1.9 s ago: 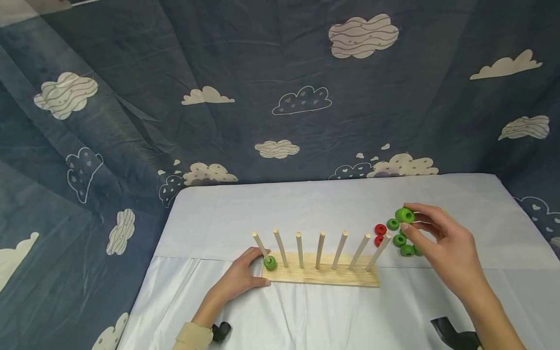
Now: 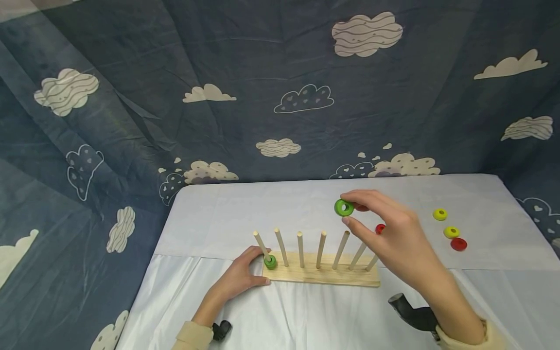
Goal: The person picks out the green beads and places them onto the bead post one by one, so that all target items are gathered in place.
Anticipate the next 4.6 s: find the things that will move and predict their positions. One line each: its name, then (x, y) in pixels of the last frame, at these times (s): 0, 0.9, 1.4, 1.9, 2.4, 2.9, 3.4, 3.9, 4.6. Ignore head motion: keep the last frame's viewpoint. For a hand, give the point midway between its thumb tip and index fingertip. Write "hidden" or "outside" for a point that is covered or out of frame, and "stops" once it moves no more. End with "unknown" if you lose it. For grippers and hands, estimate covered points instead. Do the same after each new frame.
green wooden bead: (344, 207) (301, 214) (281, 217) (267, 222) (258, 224) (255, 230) (256, 234) (258, 240) (269, 258)
right hand: (350, 213) (307, 218) (289, 221) (275, 224) (266, 227) (264, 232) (265, 237) (265, 234) (275, 253)

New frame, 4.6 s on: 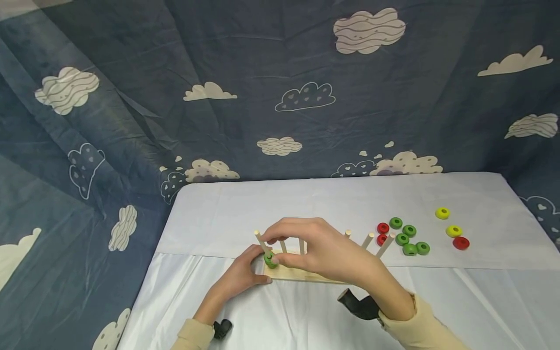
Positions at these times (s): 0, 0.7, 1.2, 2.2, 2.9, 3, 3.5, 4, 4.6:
right hand: (276, 252) (308, 283) (335, 290) (404, 269) (426, 246) (425, 244) (426, 248) (427, 248) (429, 244)

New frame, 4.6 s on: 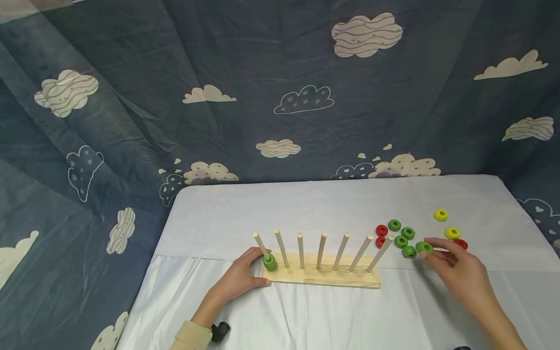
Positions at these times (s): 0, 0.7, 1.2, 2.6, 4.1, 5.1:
green wooden bead: (424, 248) (407, 227) (396, 215) (338, 212) (275, 216) (253, 228)
right hand: (428, 246) (409, 226) (399, 216) (343, 218) (283, 219) (260, 229)

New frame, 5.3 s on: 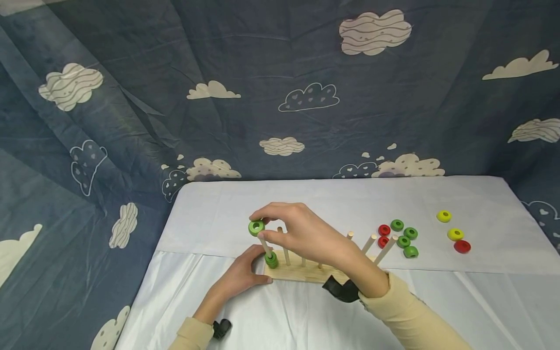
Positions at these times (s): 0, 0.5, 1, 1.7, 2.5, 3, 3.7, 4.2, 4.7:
green wooden bead: (256, 227) (258, 233) (270, 254) stops
right hand: (264, 229) (266, 234) (266, 230) (279, 244) (304, 277) (326, 288) (363, 292) (388, 282) (412, 274)

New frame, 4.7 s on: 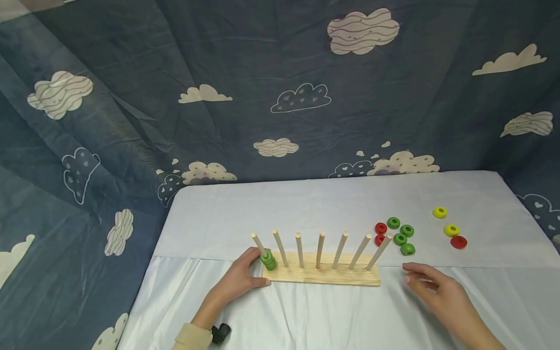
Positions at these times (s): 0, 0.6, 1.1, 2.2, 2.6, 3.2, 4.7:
green wooden bead: (408, 249) (408, 249) (408, 248) (411, 249) (410, 241) (400, 229) (360, 198)
right hand: (408, 271) (418, 252) (414, 251) (414, 248) (412, 238) (404, 229) (366, 202)

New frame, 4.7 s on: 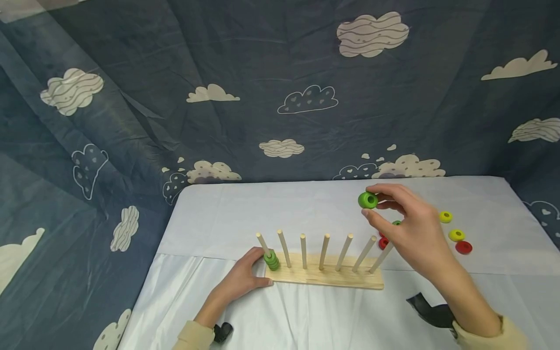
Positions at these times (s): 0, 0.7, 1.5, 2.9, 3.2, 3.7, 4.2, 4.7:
green wooden bead: (367, 200) (341, 200) (306, 205) (262, 225) (258, 227) (259, 234) (259, 235) (268, 253)
right hand: (372, 205) (346, 206) (313, 211) (270, 228) (266, 231) stops

